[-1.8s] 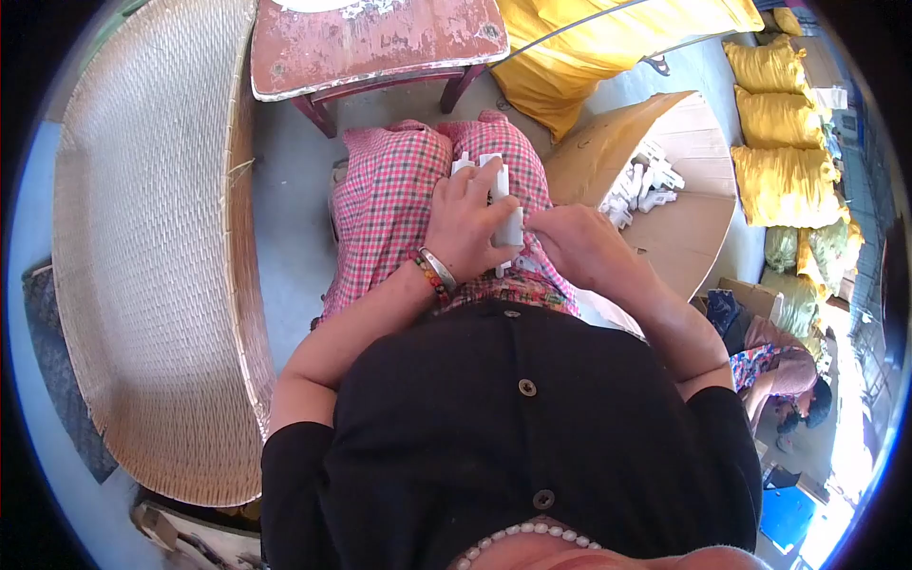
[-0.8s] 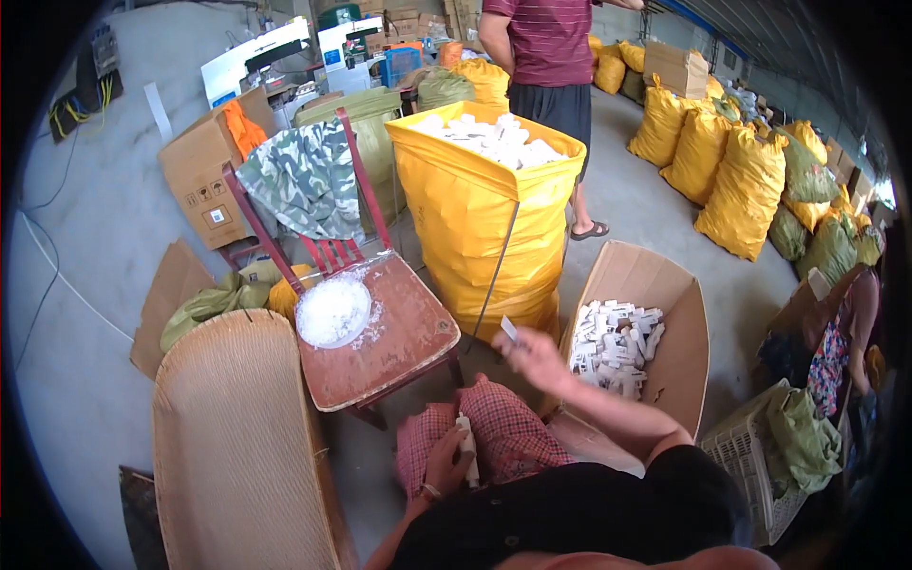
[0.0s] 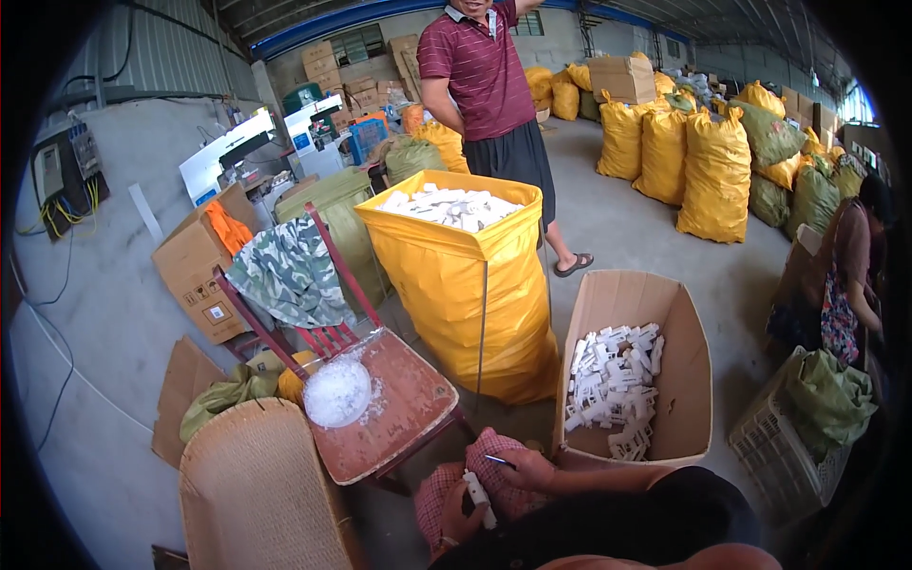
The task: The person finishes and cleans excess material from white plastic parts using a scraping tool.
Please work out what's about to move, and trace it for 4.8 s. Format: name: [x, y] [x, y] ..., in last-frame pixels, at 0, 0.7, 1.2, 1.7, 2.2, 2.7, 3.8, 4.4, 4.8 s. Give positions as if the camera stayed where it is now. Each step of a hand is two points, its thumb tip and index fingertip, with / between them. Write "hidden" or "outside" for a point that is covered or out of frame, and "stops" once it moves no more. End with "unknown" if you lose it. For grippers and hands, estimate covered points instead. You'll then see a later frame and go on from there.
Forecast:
small metal scraping tool with dark handle: [500, 460] [499, 462] [499, 462] [499, 461] [500, 461] [500, 462] [498, 463] [499, 465] [523, 438]
right hand: [504, 468]/[495, 459] [503, 470]/[494, 460] [502, 470]/[495, 462] [501, 469]/[494, 461] [502, 468]/[491, 457] [501, 469]/[494, 460] [500, 471]/[492, 460] [501, 472]/[492, 463] [527, 444]/[521, 437]

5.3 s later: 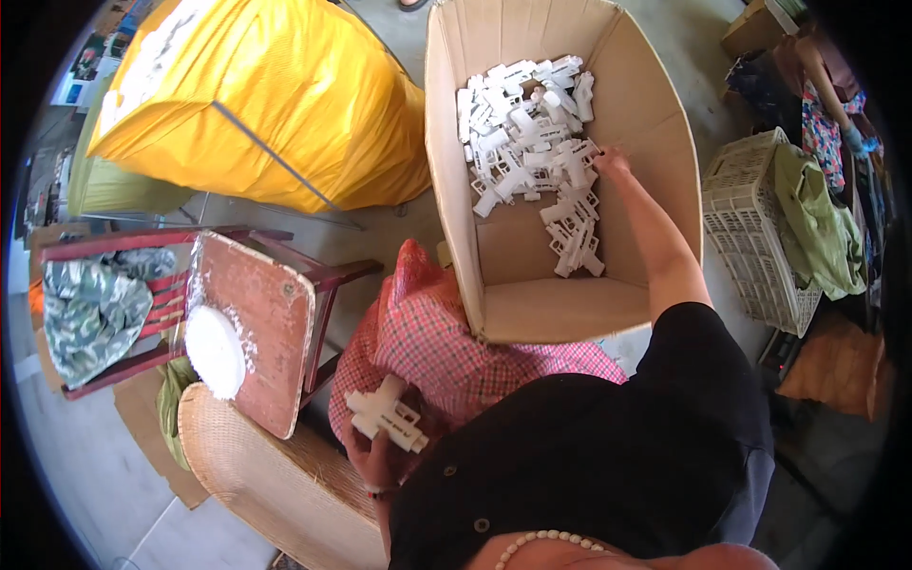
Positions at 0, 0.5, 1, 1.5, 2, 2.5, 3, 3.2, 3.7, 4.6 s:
small metal scraping tool with dark handle: hidden hidden hidden [278, 320] [270, 282] [391, 380] [415, 428] [418, 419] [435, 424] [436, 428]
white plastic toy gun part: [386, 415] [388, 417] [401, 416] [421, 426] [409, 442] [425, 428] [384, 426] stops
white plastic toy gun part: hidden [568, 150] [417, 302] [423, 375] [418, 390] [442, 368] [442, 402] [445, 402] [448, 404] [450, 394]
left hand: [384, 434]/[359, 412] [383, 437]/[357, 418] [403, 420]/[369, 407] [432, 423]/[398, 409] [403, 435]/[378, 410] [392, 397]/[382, 394] [451, 442]/[413, 428] [450, 443]/[415, 428] [451, 450]/[420, 427] [451, 444]/[421, 423]
right hand: [591, 156]/[594, 155] [555, 166]/[577, 154] [427, 386]/[408, 347] [287, 329]/[282, 327] [272, 291]/[273, 280] [404, 391]/[401, 391] [425, 439]/[429, 435] [426, 432]/[429, 429] [431, 429]/[434, 427] [449, 435]/[433, 424]

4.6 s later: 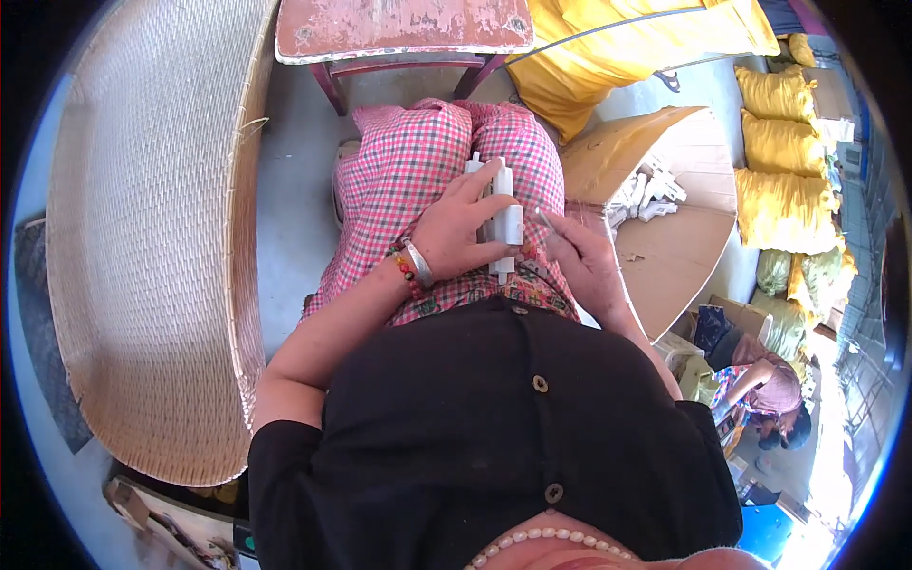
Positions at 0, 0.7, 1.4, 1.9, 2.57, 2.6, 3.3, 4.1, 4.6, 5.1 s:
small metal scraping tool with dark handle: [544, 221] [538, 223] hidden [722, 90] [563, 207] [563, 209] [567, 206] [565, 204] [545, 197] [551, 202]
white plastic toy gun part: [475, 170] [473, 170] [477, 203] [478, 193] [473, 198] [473, 199] [474, 193] [489, 200] [471, 197] [462, 191]
white plastic toy gun part: [506, 219] [509, 219] outside hidden hidden hidden hidden hidden hidden hidden
left hand: [508, 249]/[515, 204] [508, 247]/[515, 203] [476, 223]/[490, 182] [478, 217]/[492, 177] stops
right hand: [551, 237]/[543, 215] [559, 225]/[561, 230] unknown

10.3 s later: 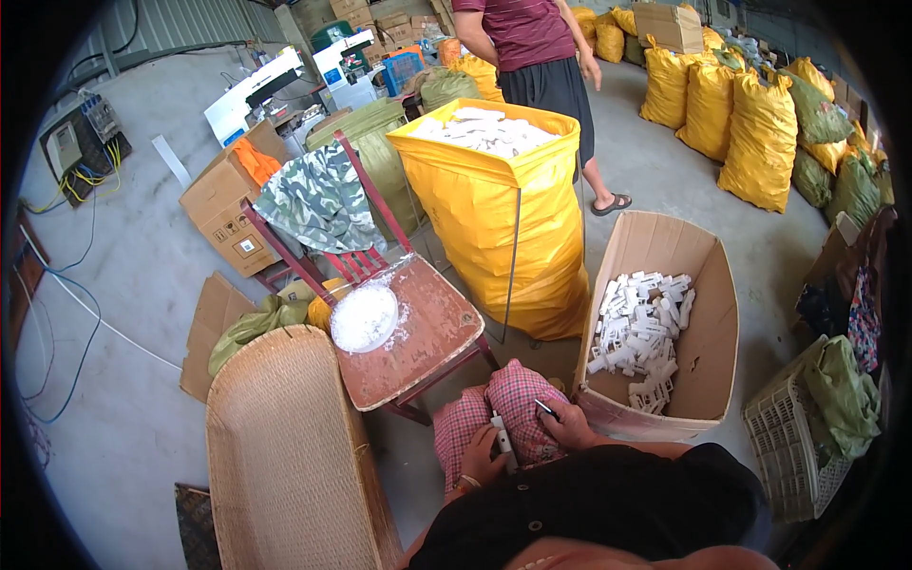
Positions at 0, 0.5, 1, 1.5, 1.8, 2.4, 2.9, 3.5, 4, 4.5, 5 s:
small metal scraping tool with dark handle: [547, 409] [547, 410] [547, 409] [546, 407] [561, 132] [538, 393] [541, 394] [536, 399] [541, 396] [583, 254] [469, 277]
left hand: [505, 456]/[498, 429] [506, 455]/[499, 429] [506, 456]/[500, 430] [507, 458]/[500, 430] [509, 461]/[503, 435] [510, 460]/[510, 431] [508, 455]/[506, 427] [512, 459]/[508, 431] [517, 459]/[514, 431] [517, 444]/[513, 416] [526, 447]/[519, 418]
right hand: [542, 415]/[542, 409] [542, 415]/[542, 409] [543, 414]/[542, 409] [542, 414]/[542, 407] [561, 152]/[556, 136] [540, 400]/[537, 389] [543, 402]/[538, 390] [539, 408]/[532, 393] [542, 404]/[539, 392] [588, 278]/[588, 269] [464, 282]/[461, 280]

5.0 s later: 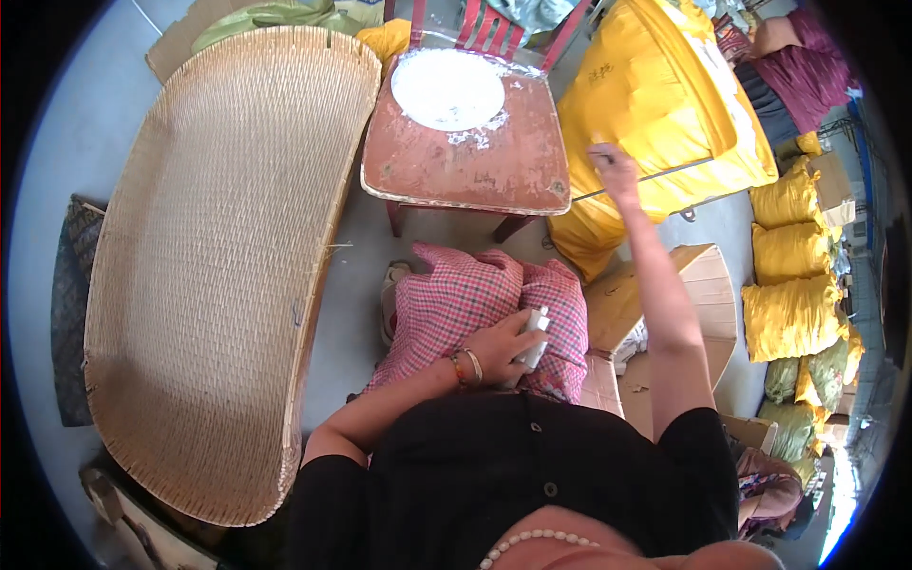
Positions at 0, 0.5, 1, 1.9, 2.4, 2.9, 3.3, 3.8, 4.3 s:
small metal scraping tool with dark handle: [601, 157] [501, 160] [527, 154] [589, 265] [568, 328] [574, 329] [572, 325] [574, 333] [563, 348]
left hand: [525, 368]/[543, 336] [531, 364]/[545, 334] [526, 367]/[552, 343] [540, 361]/[547, 319] [538, 365]/[545, 321] [543, 368]/[548, 324] [543, 355]/[551, 328] [542, 357]/[551, 326] [544, 362]/[553, 324]
right hand: [592, 155]/[590, 150] [498, 166]/[496, 152] [521, 160]/[528, 156] [582, 290]/[580, 281] [561, 340]/[558, 334] [565, 340]/[563, 333] [562, 339]/[559, 333] [559, 339]/[556, 329] [570, 358]/[563, 344]

